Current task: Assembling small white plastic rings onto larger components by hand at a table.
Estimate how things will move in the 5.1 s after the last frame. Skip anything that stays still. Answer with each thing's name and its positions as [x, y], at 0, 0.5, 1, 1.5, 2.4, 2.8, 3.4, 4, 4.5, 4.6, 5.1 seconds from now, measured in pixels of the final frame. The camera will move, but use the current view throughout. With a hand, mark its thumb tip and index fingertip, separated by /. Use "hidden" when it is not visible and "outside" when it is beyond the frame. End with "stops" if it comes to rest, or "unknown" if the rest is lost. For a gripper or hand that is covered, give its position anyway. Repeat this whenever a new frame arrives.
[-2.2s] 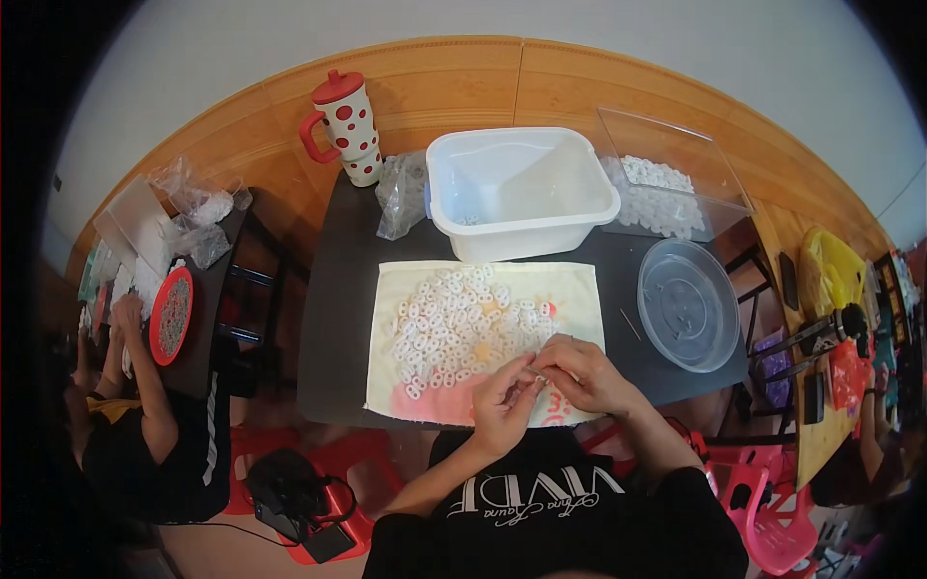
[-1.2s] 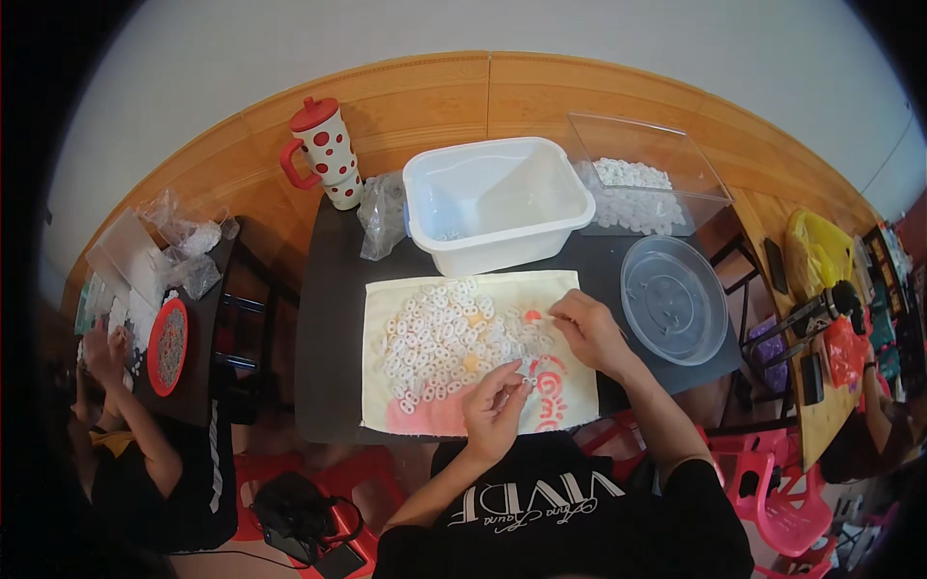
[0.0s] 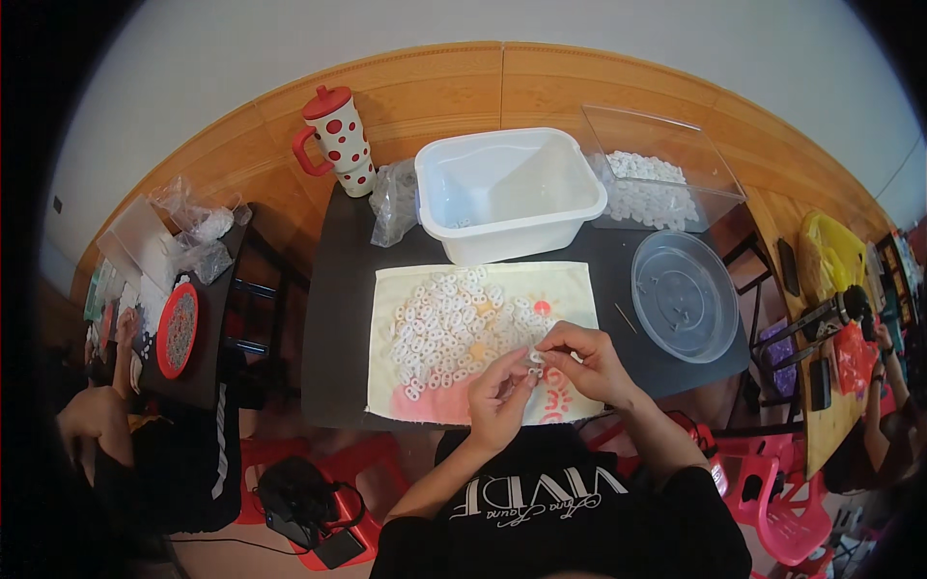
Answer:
left hand: [532, 379]/[525, 348] [530, 377]/[522, 348] [536, 379]/[531, 352] [528, 380]/[532, 363] [521, 394]/[528, 388] [529, 392]/[535, 378] [530, 388]/[535, 376] [520, 381]/[519, 364] [524, 381]/[524, 367] stops
right hand: [547, 359]/[539, 352] [547, 367]/[538, 360] [550, 373]/[541, 365] [552, 383]/[541, 374] [548, 401]/[542, 394] [556, 392]/[549, 385] [572, 288]/[568, 284] [544, 367]/[538, 360] [538, 323]/[533, 315] [527, 321]/[525, 313] [547, 346]/[550, 338]

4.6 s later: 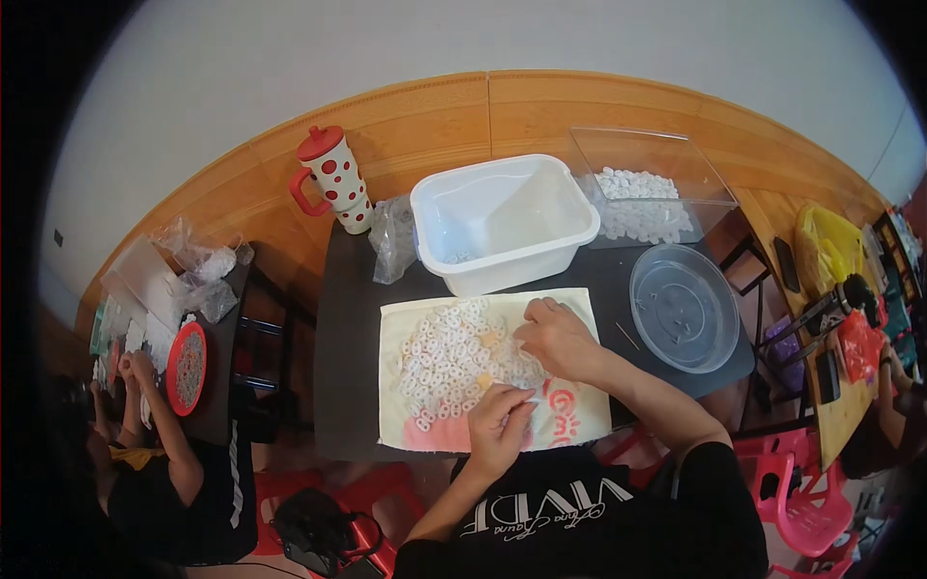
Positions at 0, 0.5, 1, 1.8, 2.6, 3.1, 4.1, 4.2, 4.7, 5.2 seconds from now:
left hand: [531, 405]/[531, 391] [533, 408]/[534, 394] [544, 402]/[544, 384] [522, 398]/[524, 386] [521, 397]/[525, 384] [520, 399]/[524, 386] [527, 399]/[524, 373] [527, 400]/[524, 374] [530, 402]/[530, 376] [518, 396]/[515, 374]
right hand: [531, 346]/[527, 339] [552, 369]/[554, 362] [558, 388]/[553, 383] [656, 301]/[651, 291] [662, 290]/[656, 284] [649, 291]/[642, 281] [539, 391]/[532, 386] [540, 392]/[533, 387] [541, 397]/[542, 393] [568, 391]/[565, 385]

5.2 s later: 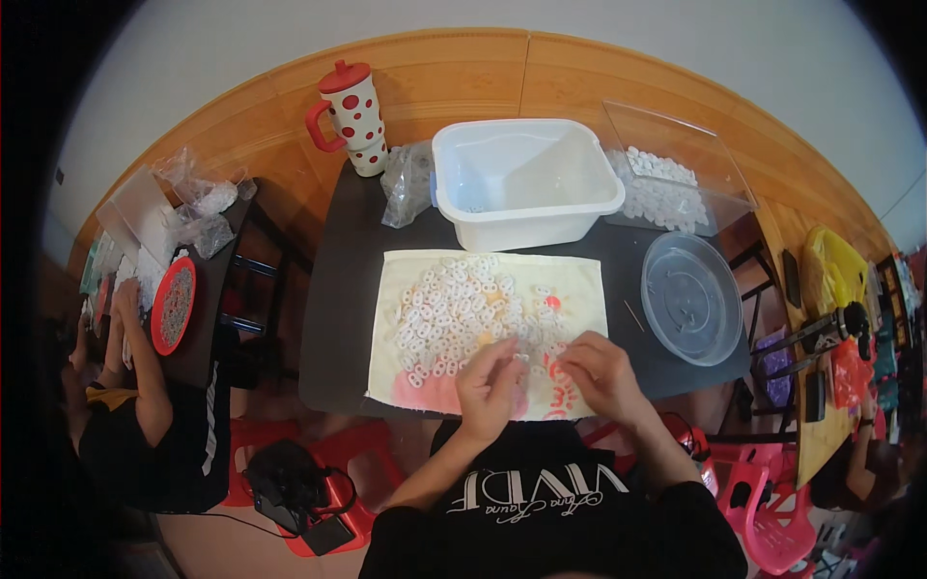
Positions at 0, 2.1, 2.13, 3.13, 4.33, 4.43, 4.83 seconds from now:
left hand: [518, 362]/[518, 339] [526, 372]/[526, 339] [526, 372]/[527, 339] [529, 368]/[529, 346] [522, 385]/[523, 375] [520, 386]/[523, 376] [524, 378]/[526, 363]
right hand: [570, 364]/[568, 358] [544, 353]/[535, 343] [544, 353]/[535, 344] [546, 364]/[539, 351] [549, 391]/[535, 375] [548, 392]/[536, 378] [552, 384]/[543, 370]

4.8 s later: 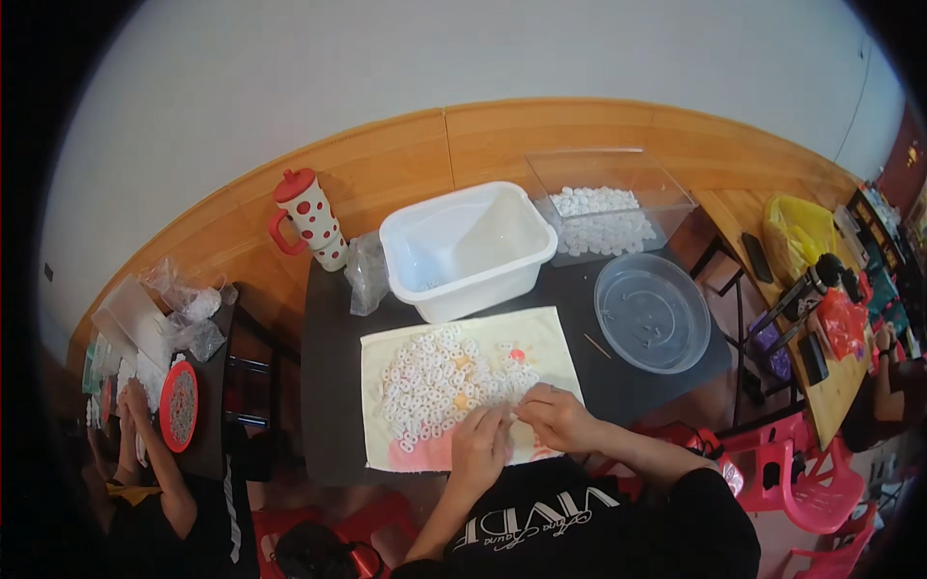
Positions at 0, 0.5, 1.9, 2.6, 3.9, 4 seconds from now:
small white plastic base piece: hidden hidden [500, 416] [518, 421] [539, 413] [542, 409]
left hand: [505, 425]/[503, 412] [508, 423]/[506, 409] [499, 423]/[498, 412] [513, 422]/[518, 417] [528, 420]/[533, 409] [532, 418]/[537, 407]
right hand: [533, 425]/[520, 415] [605, 210]/[602, 207] [510, 346]/[506, 336] [579, 390]/[570, 384] [590, 368]/[590, 363] [578, 378]/[578, 373]

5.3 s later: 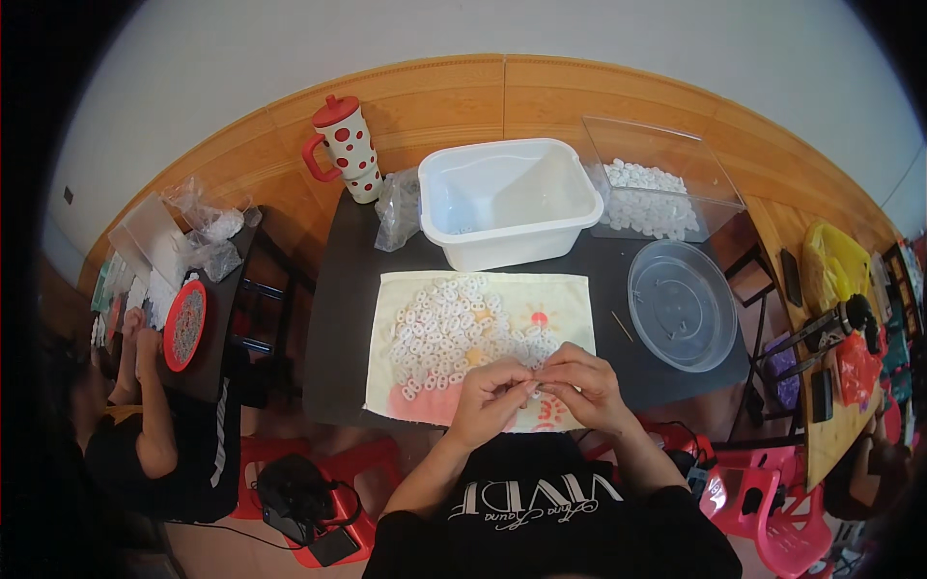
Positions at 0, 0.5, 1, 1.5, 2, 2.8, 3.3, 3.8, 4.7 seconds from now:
left hand: [530, 385]/[535, 385] [524, 377]/[529, 376] [522, 376]/[528, 366] [524, 377]/[527, 369] [521, 381]/[526, 368] [524, 378]/[527, 371] [532, 384]/[536, 376] [528, 378]/[533, 376] [527, 384]/[532, 361]
right hand: [543, 388]/[544, 378] [555, 375]/[547, 368] [539, 377]/[533, 371] [540, 374]/[537, 367] [540, 376]/[548, 359] [546, 377]/[541, 362] [563, 363]/[566, 355] [591, 355]/[585, 341] [545, 373]/[545, 361]

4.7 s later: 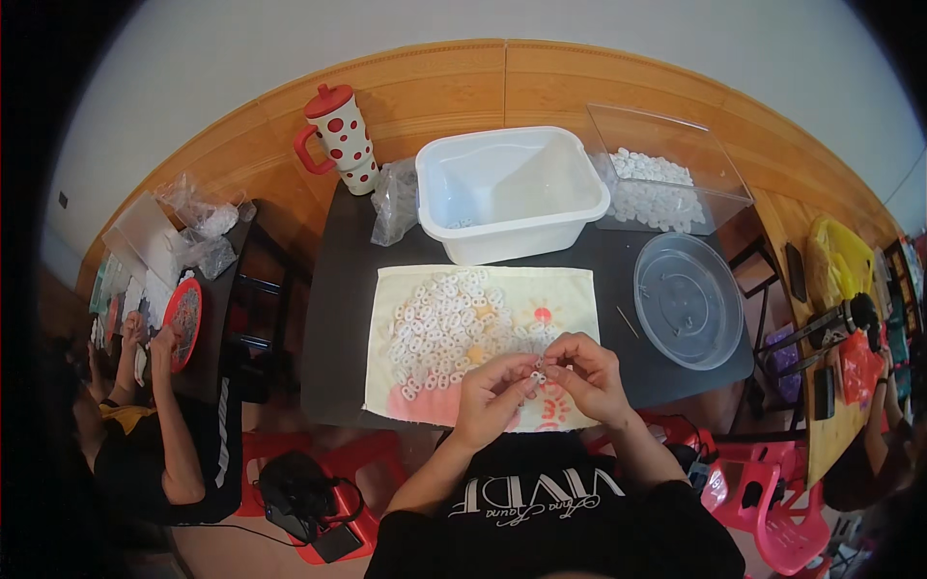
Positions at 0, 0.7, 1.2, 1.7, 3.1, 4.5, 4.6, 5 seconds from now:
right hand: [549, 372]/[548, 359] [544, 375]/[535, 366] [551, 381]/[552, 364] [554, 376]/[559, 361] [564, 364]/[557, 353] [591, 344]/[591, 337] [585, 351]/[586, 346] [547, 371]/[540, 361]

